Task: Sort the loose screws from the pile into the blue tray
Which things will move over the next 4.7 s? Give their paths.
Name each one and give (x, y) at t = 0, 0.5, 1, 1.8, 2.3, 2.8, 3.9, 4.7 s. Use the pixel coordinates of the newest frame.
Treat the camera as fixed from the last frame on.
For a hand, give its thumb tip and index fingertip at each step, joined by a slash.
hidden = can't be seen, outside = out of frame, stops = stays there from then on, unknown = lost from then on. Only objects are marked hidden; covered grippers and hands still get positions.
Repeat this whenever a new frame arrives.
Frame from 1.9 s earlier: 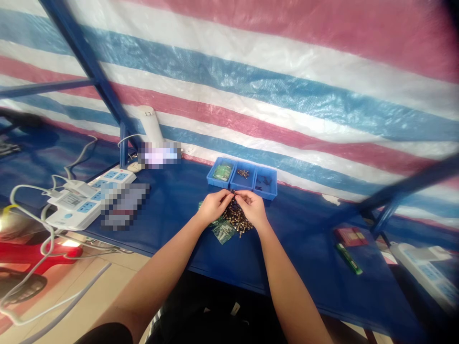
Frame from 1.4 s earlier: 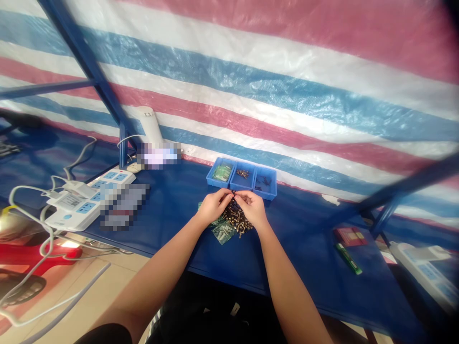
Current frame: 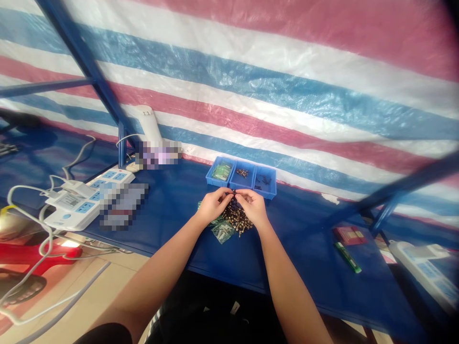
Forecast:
small dark screw: (234, 192) (248, 188) hidden hidden hidden hidden hidden hidden
small dark screw: hidden hidden hidden (241, 201) (238, 196) (236, 192) stops
right hand: (238, 195)/(236, 192) (249, 190)/(249, 188) (244, 196)/(241, 193) (244, 201)/(240, 200) (242, 198)/(238, 196) (238, 196)/(237, 193) stops

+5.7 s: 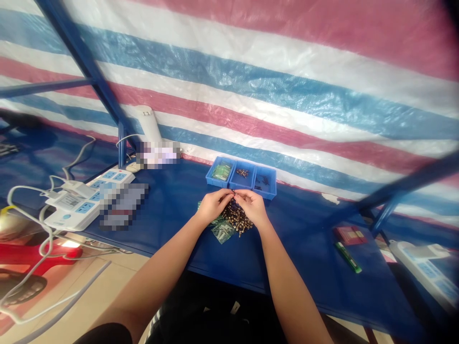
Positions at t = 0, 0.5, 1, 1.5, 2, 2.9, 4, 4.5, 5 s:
small dark screw: (234, 192) (234, 192) (234, 192) (235, 192) (234, 192) (240, 182) hidden hidden hidden
small dark screw: hidden hidden hidden hidden hidden hidden (238, 203) (236, 194) (234, 192)
right hand: (236, 197)/(234, 192) (236, 196)/(235, 191) (237, 196)/(235, 191) (236, 196)/(234, 192) (237, 196)/(235, 192) (242, 193)/(242, 182) (241, 203)/(238, 204) (239, 194)/(238, 194) (237, 196)/(236, 192)

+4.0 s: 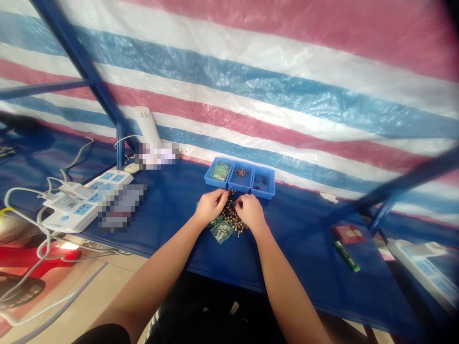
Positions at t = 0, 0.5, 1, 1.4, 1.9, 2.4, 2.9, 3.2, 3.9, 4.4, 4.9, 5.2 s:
small dark screw: (237, 203) (234, 194) (232, 192) (233, 191) (233, 192) (231, 193) (231, 193) (232, 192) (230, 193) (231, 193) (232, 192) (252, 188)
right hand: (239, 203)/(237, 204) (238, 194)/(236, 194) (235, 196)/(235, 191) (237, 194)/(235, 192) (236, 194)/(234, 192) (234, 197)/(233, 193) (235, 197)/(233, 193) (235, 196)/(233, 193) (234, 197)/(232, 194) (234, 197)/(233, 193) (235, 196)/(234, 192) (251, 188)/(254, 186)

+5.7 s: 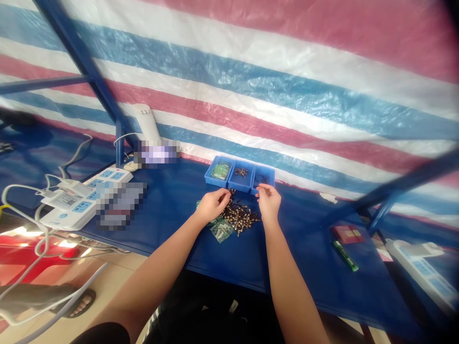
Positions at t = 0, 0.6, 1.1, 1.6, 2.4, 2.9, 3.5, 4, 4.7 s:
small dark screw: hidden hidden hidden hidden hidden hidden hidden (239, 202) (236, 192)
right hand: (261, 187)/(259, 185) (253, 203)/(250, 204) (257, 189)/(254, 183) (241, 201)/(239, 202) (242, 201)/(239, 202) (243, 201)/(239, 201) (245, 203)/(242, 200) (241, 203)/(238, 205) (238, 193)/(236, 195)

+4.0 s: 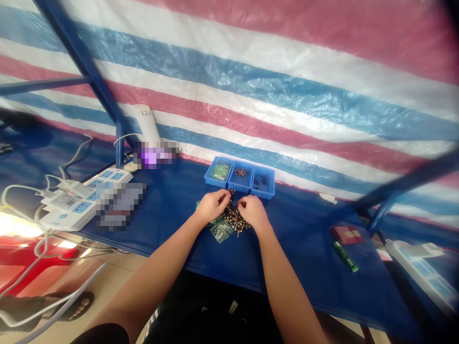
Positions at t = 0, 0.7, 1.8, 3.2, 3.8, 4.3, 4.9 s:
small dark screw: (239, 203) (235, 193) (231, 192) (232, 192) (232, 192) (232, 192) (256, 186)
right hand: (240, 204)/(238, 205) (238, 193)/(235, 196) (233, 197)/(232, 194) (234, 196)/(233, 192) (235, 196)/(234, 192) (235, 195)/(234, 192) (258, 187)/(258, 185)

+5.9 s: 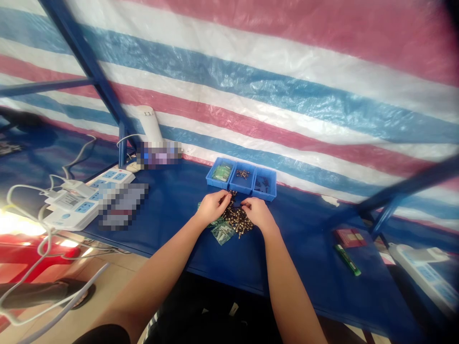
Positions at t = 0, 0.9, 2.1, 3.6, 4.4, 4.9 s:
small dark screw: (242, 204) (238, 195) (233, 193) stops
right hand: (244, 207)/(240, 204) (242, 195)/(241, 193) (236, 197)/(233, 192) stops

